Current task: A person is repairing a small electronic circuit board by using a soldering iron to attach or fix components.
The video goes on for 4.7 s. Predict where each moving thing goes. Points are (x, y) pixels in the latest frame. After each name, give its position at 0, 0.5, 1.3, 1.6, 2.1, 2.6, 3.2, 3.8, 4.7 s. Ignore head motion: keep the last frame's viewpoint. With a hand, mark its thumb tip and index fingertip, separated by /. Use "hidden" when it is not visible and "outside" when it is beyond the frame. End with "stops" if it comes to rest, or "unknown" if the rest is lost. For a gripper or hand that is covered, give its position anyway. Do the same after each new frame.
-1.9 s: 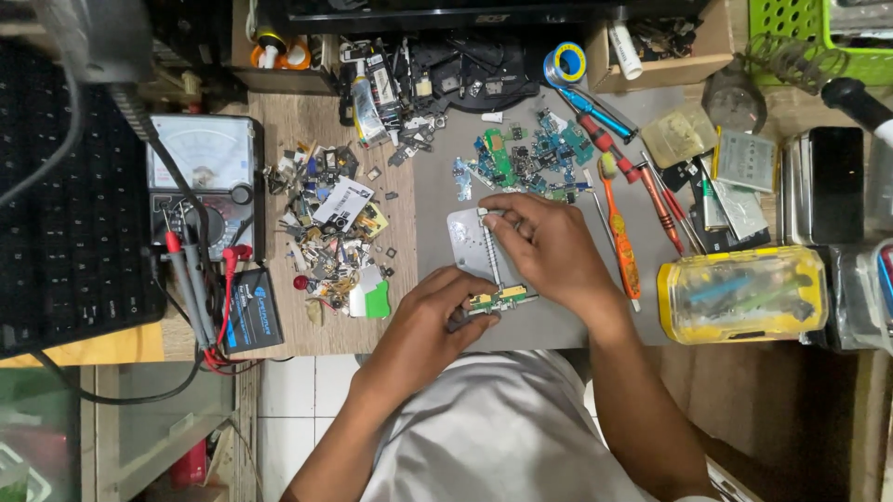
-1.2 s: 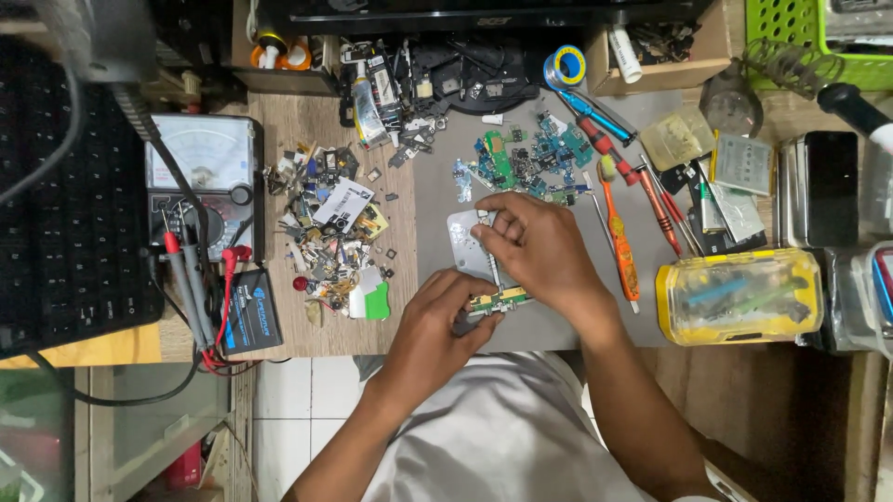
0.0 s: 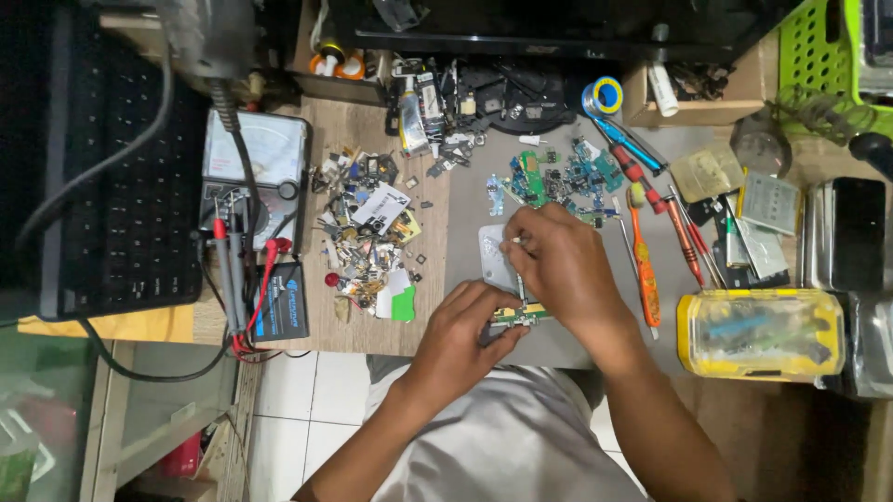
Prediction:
silver metal circuit board holder: (500, 265) (502, 257) (523, 261) (523, 257) (516, 252) stops
left hand: (521, 326)/(522, 304) (530, 326)/(521, 311) (529, 332)/(517, 295) (532, 330)/(514, 290) (527, 331)/(511, 292) (527, 332)/(507, 295) stops
right hand: (514, 246)/(508, 239) (512, 267)/(514, 264) (537, 276)/(527, 275) (535, 279)/(538, 283) (543, 291)/(532, 286) (530, 284)/(529, 280) (529, 281)/(530, 280) (530, 276)/(534, 278) (530, 285)/(529, 276)

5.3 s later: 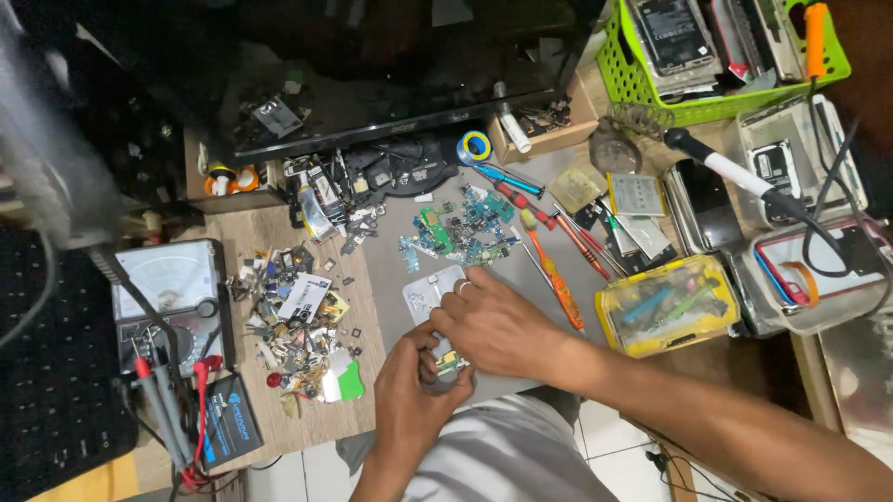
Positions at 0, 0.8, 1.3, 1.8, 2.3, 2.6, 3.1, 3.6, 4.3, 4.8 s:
silver metal circuit board holder: (428, 300) (435, 307) (436, 308) (442, 311) (441, 312) (435, 321) (433, 326) (440, 326) (446, 313) (441, 305)
small green and gold circuit board: (451, 363) (452, 361) (456, 360) (460, 355) (463, 355) (466, 340) (466, 338) (478, 326) (478, 323) (471, 313)
left hand: (466, 368)/(437, 346) (465, 368)/(439, 347) (467, 368)/(440, 352) (466, 375)/(441, 346) (429, 318)/(416, 286) (421, 338)/(401, 298) (399, 343)/(393, 308) (427, 346)/(411, 314) (456, 328)/(462, 324) (451, 320)/(454, 317)
right hand: (455, 324)/(451, 326) (465, 325)/(463, 320) (468, 319)/(465, 320) (491, 339)/(477, 323) (492, 345)/(484, 340) (488, 317)/(482, 306) (469, 382)/(481, 296) (481, 368)/(480, 283) (497, 353)/(487, 303) (493, 347)/(484, 295)

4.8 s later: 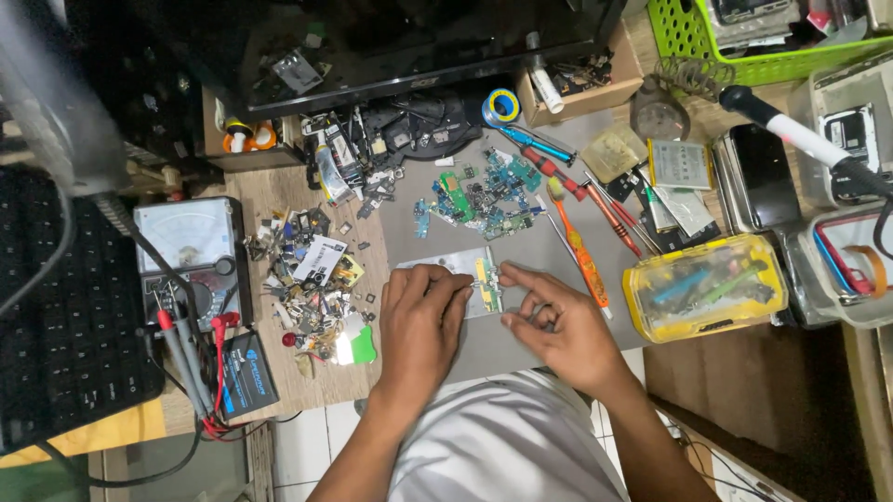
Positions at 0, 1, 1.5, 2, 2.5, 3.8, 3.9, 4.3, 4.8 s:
white and black soldering iron: (781, 125) (838, 137) (809, 228) (861, 241) (754, 213) (728, 210) (729, 210) (769, 241) (748, 232)
small yellowish plastic flux box: (614, 153) (614, 153) (614, 153) (630, 148) (626, 151) (631, 144) (632, 144) (627, 136) (636, 142)
left hand: (467, 289)/(471, 286) (470, 297)/(474, 278) (458, 285)/(464, 257) (622, 180)/(608, 133) (605, 184)/(623, 103) (612, 188)/(629, 105) (612, 186)/(630, 104) (595, 172)/(624, 101) (601, 171)/(638, 110)
right hand: (511, 319)/(504, 265) (807, 118)/(805, 114) (789, 206)/(777, 193) (843, 224)/(837, 205) (743, 195)/(735, 181) (713, 193)/(718, 174) (712, 193)/(718, 172) (762, 217)/(751, 207) (732, 208)/(721, 201)

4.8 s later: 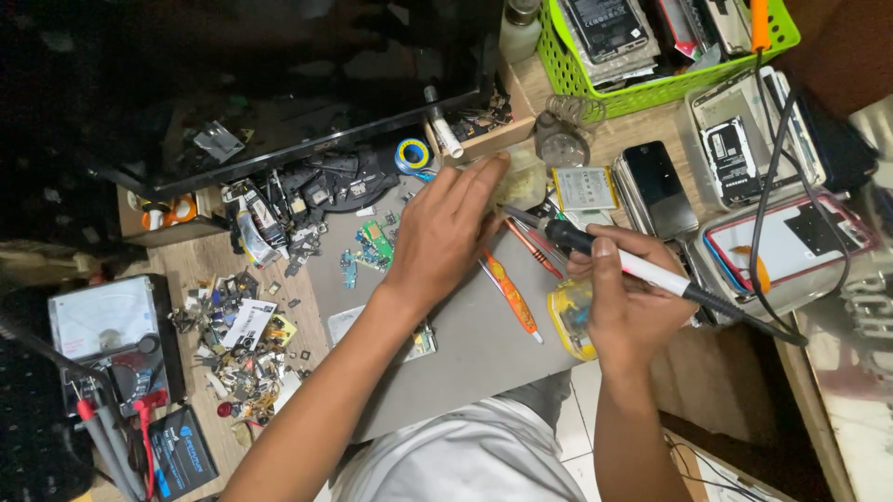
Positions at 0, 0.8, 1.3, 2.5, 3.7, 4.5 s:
silver metal circuit board holder: (352, 326) (352, 326) (368, 338) (366, 315) (365, 304) (363, 304)
small green and gold circuit board: (421, 340) (421, 340) (411, 327) (404, 316) (397, 318) (393, 317)
white and black soldering iron: (617, 257) (702, 287) (546, 313) (535, 324) (529, 339) (519, 338)
left hand: (495, 210)/(506, 158) (524, 212)/(504, 154) (380, 355)/(354, 328) (352, 321)/(364, 303) (363, 329)/(365, 304) (358, 332)/(362, 306)
right hand: (598, 237)/(592, 231) (697, 272)/(687, 269) (531, 311)/(517, 304) (512, 323)/(509, 314) (500, 340)/(505, 327) (493, 343)/(494, 323)

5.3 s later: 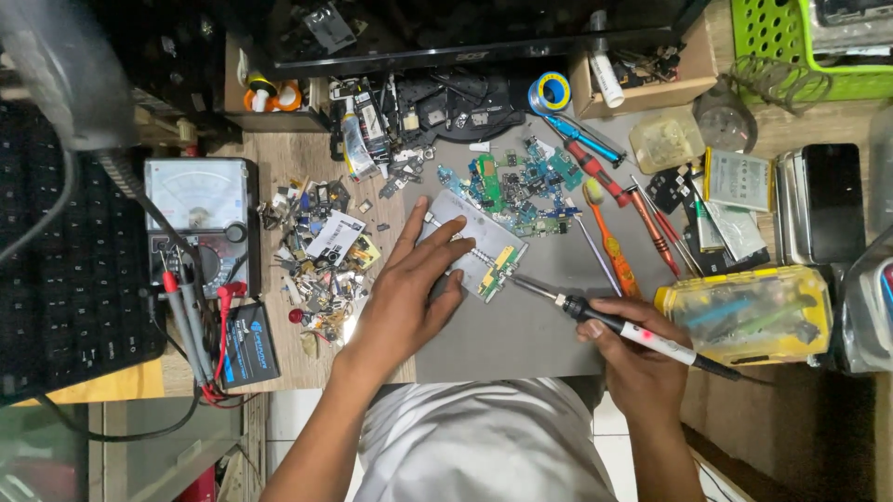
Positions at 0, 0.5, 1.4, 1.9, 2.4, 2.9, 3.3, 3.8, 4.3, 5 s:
left hand: (456, 275)/(473, 248) (458, 275)/(474, 248) (457, 274)/(474, 248) (509, 294)/(482, 262) (489, 289)/(478, 263) stops
right hand: (591, 324)/(596, 304) (592, 323)/(598, 302) (591, 322)/(596, 303) (596, 322)/(604, 303) (584, 315)/(591, 298) (578, 312)/(583, 297) stops

